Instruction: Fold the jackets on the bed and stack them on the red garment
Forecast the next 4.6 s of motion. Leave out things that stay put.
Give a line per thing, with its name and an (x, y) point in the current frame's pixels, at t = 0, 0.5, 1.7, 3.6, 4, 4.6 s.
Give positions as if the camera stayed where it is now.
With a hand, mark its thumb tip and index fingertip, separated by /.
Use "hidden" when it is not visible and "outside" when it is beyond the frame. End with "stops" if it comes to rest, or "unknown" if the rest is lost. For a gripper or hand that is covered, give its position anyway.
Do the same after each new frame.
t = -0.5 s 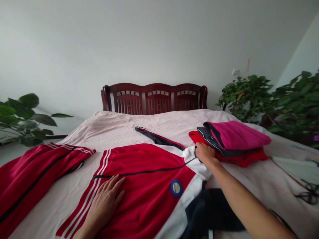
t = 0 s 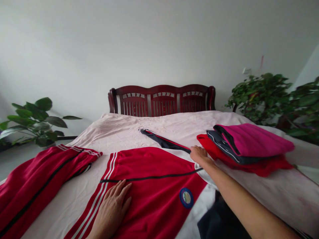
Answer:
red track jacket with navy sleeves: (157, 187) (157, 186) (157, 186) (157, 192) (158, 195) (158, 195)
left hand: (128, 197)/(131, 184) (127, 198)/(131, 185) (128, 193)/(130, 182) (89, 203)/(86, 201) (84, 210)/(83, 203) outside/(80, 227)
right hand: (191, 152)/(190, 152) (148, 147)/(149, 146) outside (214, 228)/(202, 213) (271, 222)/(267, 215) outside

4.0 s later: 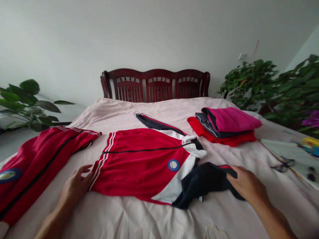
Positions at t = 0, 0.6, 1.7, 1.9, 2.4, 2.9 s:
red track jacket with navy sleeves: (152, 163) (153, 163) (153, 153) stops
left hand: (93, 171)/(92, 168) (88, 187)/(92, 182) (103, 149)/(103, 150) (98, 155)/(96, 156) (99, 161)/(97, 165) (97, 158)/(96, 161)
right hand: (230, 171)/(229, 168) (203, 199)/(191, 190) (187, 147)/(185, 145) (187, 147)/(185, 145) (168, 173)/(164, 173) (170, 170)/(171, 175)

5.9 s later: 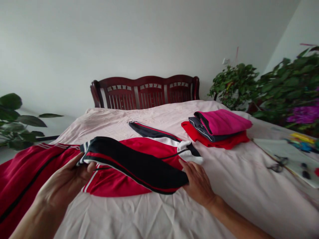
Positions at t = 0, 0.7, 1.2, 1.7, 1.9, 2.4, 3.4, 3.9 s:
left hand: (82, 158)/(93, 146) (87, 176)/(89, 170) (93, 175)/(90, 178) (85, 182)/(80, 189) (83, 182)/(79, 187) (125, 188)/(130, 174) (95, 182)/(100, 174) (94, 179)/(97, 172)
right hand: (186, 178)/(180, 160) (198, 168)/(187, 162) (187, 166)/(182, 159) (178, 164)/(182, 167) (179, 163)/(183, 167) (144, 179)/(141, 165) (171, 165)/(167, 158) (197, 172)/(183, 160)

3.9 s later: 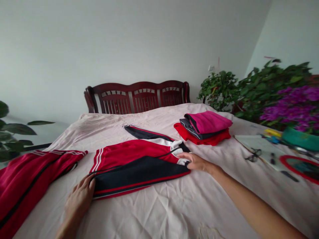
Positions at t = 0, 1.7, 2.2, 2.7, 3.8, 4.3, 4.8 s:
red track jacket with navy sleeves: (141, 165) (141, 164) (139, 167) (140, 169) (146, 169) stops
right hand: (187, 166)/(175, 157) (190, 165)/(180, 160) (183, 164)/(183, 166) (185, 161)/(187, 167) (184, 151)/(182, 153) (149, 147)/(149, 142) (156, 135)/(156, 137)

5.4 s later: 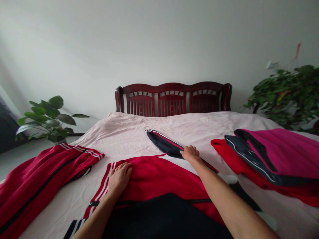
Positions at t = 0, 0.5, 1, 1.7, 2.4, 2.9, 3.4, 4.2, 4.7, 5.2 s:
red track jacket with navy sleeves: (165, 198) (166, 197) (165, 203) (165, 202) (165, 204) (165, 205) (164, 204) (164, 205) (162, 208) (165, 210)
left hand: (130, 168)/(132, 164) (123, 166)/(123, 159) (109, 182)/(115, 181) (158, 199)/(161, 188) (158, 161)/(164, 159) (121, 168)/(125, 164) (112, 172)/(114, 167) (109, 172)/(111, 167) (107, 177)/(106, 172) (107, 175)/(107, 166)
right hand: (181, 151)/(184, 150) (187, 144)/(185, 145) (196, 162)/(196, 164) (182, 156)/(184, 156) (192, 175)/(184, 174) (201, 184)/(195, 180) (197, 166)/(193, 163) (186, 186)/(183, 189) (199, 204)/(196, 209) (199, 178)/(197, 167)

